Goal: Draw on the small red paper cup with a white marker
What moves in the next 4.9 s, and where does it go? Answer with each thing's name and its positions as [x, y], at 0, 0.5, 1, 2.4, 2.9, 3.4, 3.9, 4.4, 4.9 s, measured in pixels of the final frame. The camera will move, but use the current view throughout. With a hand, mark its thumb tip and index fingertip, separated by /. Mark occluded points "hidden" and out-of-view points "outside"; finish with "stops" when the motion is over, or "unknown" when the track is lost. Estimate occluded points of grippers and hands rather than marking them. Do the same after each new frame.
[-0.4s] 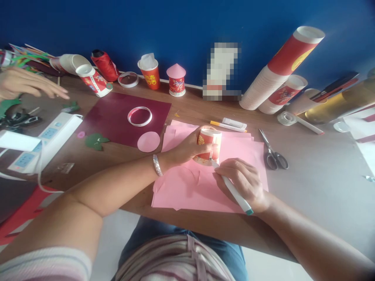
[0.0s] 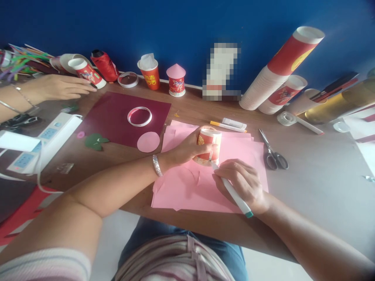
left hand: [221, 147]/[217, 138] [222, 147]/[216, 141] [221, 148]/[217, 140] [224, 149]/[217, 146] [223, 148]/[217, 144] [222, 147]/[216, 144] [220, 147]/[216, 137] stops

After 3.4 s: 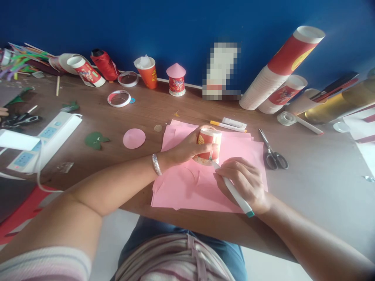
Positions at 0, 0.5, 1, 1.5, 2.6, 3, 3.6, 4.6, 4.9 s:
white marker with green end: [234, 191] [233, 192] [232, 194] [231, 192] [232, 194] [232, 194] [232, 193] [231, 201] [227, 202]
left hand: [222, 147]/[216, 143] [220, 147]/[216, 137] [218, 146]/[214, 136] [219, 145]/[215, 135] [219, 146]/[215, 135] [218, 146]/[215, 135] [219, 146]/[215, 135] [217, 141]/[215, 128] [219, 144]/[215, 135]
right hand: [219, 172]/[217, 175] [218, 173]/[215, 177] [218, 175]/[215, 178] [217, 173]/[213, 176] [217, 174]/[215, 180] [218, 174]/[215, 179] [216, 174]/[214, 179] [214, 183]/[212, 190] [211, 185]/[210, 192]

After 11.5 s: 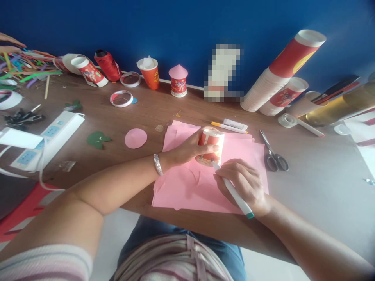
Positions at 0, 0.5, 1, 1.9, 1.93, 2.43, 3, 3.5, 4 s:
white marker with green end: [234, 193] [234, 197] [236, 196] [235, 194] [235, 194] [241, 190] [234, 201] [229, 204] [239, 193]
right hand: [219, 173]/[217, 176] [219, 175]/[217, 181] [220, 175]/[218, 181] [220, 174]/[218, 178] [220, 173]/[218, 178] [222, 173]/[220, 178] [217, 182]/[216, 189] [213, 185]/[212, 193] [221, 173]/[220, 177]

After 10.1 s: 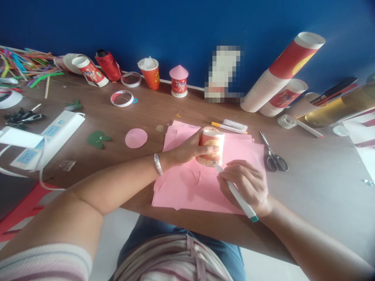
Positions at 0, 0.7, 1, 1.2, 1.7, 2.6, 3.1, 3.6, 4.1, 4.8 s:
white marker with green end: [237, 194] [234, 195] [233, 195] [235, 195] [234, 194] [235, 195] [235, 195] [235, 195] [235, 202] [228, 202]
left hand: [221, 149]/[218, 135] [220, 149]/[217, 135] [220, 148]/[218, 135] [219, 149]/[217, 135] [220, 148]/[217, 135] [219, 148]/[217, 135] [220, 149]/[218, 135] [220, 149]/[218, 135] [219, 148]/[216, 134] [216, 143]/[220, 128]
right hand: [222, 175]/[219, 179] [220, 174]/[217, 179] [218, 174]/[217, 180] [220, 175]/[218, 180] [220, 174]/[216, 179] [221, 176]/[218, 181] [220, 174]/[218, 179] [221, 176]/[217, 181] [219, 183]/[216, 188] [214, 184]/[212, 191]

